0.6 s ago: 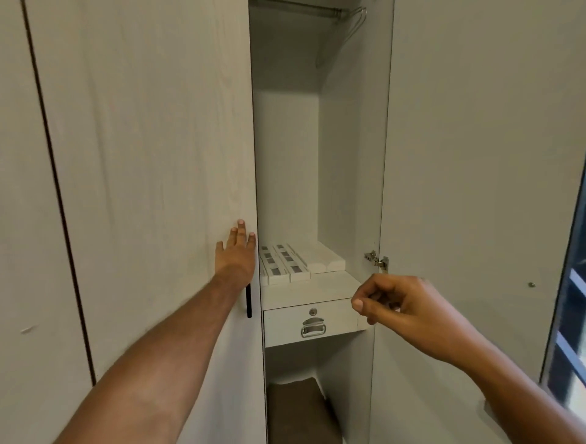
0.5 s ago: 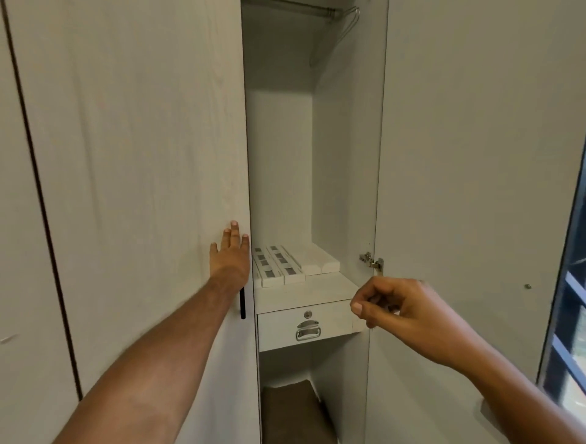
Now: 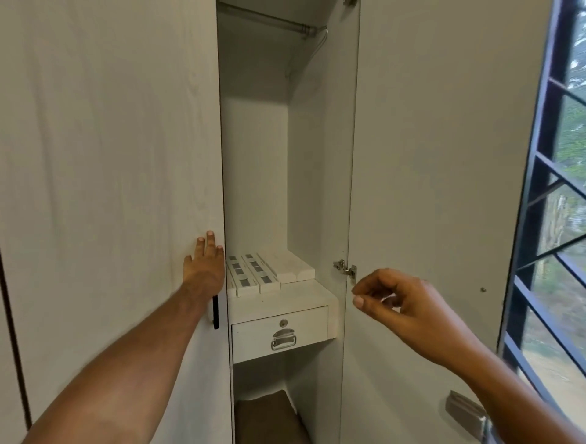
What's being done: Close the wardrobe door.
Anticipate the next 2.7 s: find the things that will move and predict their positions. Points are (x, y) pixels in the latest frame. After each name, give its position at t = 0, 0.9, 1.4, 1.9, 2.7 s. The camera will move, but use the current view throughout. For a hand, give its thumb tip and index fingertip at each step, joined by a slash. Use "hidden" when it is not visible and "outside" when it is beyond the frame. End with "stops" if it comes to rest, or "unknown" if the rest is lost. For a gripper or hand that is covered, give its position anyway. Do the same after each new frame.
light wood wardrobe door with black handle and lock: (432, 233) (459, 240) (425, 243) (317, 227) (291, 216)
left hand: (208, 272)/(216, 240) (247, 295)/(237, 243) (228, 305)/(220, 249) (177, 276)/(192, 234) (177, 277)/(195, 234)
right hand: (357, 301)/(354, 293) (487, 248)/(526, 235) (408, 275)/(417, 233) (256, 279)/(272, 230) (220, 267)/(243, 224)

